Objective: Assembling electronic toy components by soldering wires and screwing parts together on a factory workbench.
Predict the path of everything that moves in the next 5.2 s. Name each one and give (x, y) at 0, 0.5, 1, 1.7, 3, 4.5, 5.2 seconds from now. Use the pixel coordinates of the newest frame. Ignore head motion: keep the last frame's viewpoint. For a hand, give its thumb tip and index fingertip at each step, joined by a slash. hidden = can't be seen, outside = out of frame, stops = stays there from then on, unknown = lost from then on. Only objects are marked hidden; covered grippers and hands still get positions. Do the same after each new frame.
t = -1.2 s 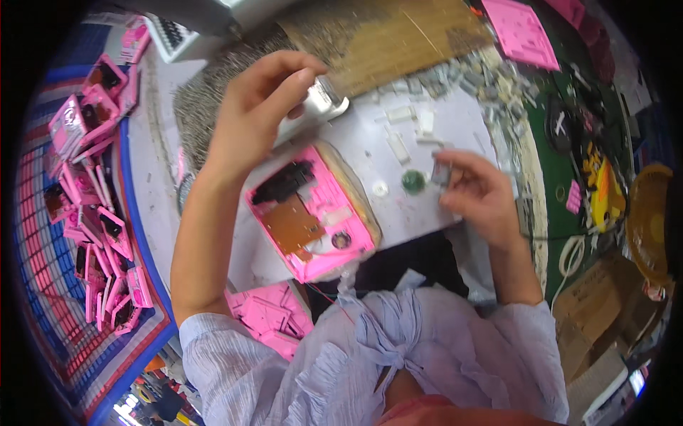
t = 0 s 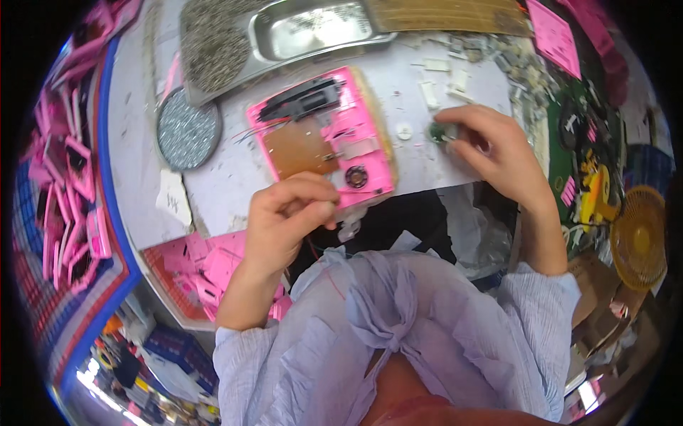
small gray plastic latch piece: (449, 132) (369, 187) (360, 181) hidden (350, 114) (374, 126) (352, 116)
bunch of thin colored wires: (254, 130) (254, 130) (254, 130) (254, 130) (296, 129) (288, 131) (287, 141)
left hand: (326, 206)/(331, 193) (333, 199)/(340, 186) (348, 204)/(341, 182) (342, 206)/(339, 196) (302, 155)/(298, 148) (337, 176)/(337, 169) (344, 184)/(343, 172)
right hand: (456, 148)/(438, 121) (378, 211)/(359, 164) (367, 204)/(349, 160) (371, 212)/(358, 197) (360, 122)/(357, 102) (387, 137)/(377, 113) (371, 117)/(363, 101)

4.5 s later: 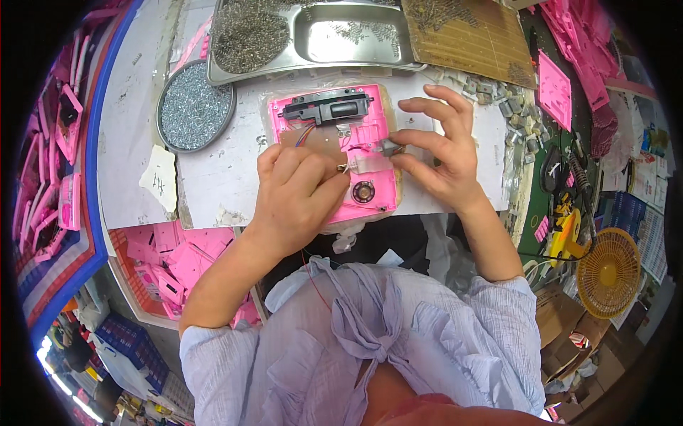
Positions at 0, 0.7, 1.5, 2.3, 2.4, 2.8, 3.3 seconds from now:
small gray plastic latch piece: (388, 147) (368, 133) hidden hidden hidden (370, 133) (370, 133)
bunch of thin colored wires: (304, 135) (298, 146) (304, 154) (343, 123) (337, 122) (338, 133) hidden
left hand: (341, 188)/(345, 182) (347, 198)/(350, 185) (328, 203)/(329, 191) (335, 132)/(337, 112) (333, 126)/(335, 106) (304, 130)/(317, 106) (343, 147)/(356, 134)
right hand: (395, 159)/(395, 136) (384, 138)/(382, 121) (328, 137)/(322, 128) (361, 127)/(357, 116) (357, 127)/(352, 116) (362, 166)/(359, 156) (360, 166)/(359, 155)

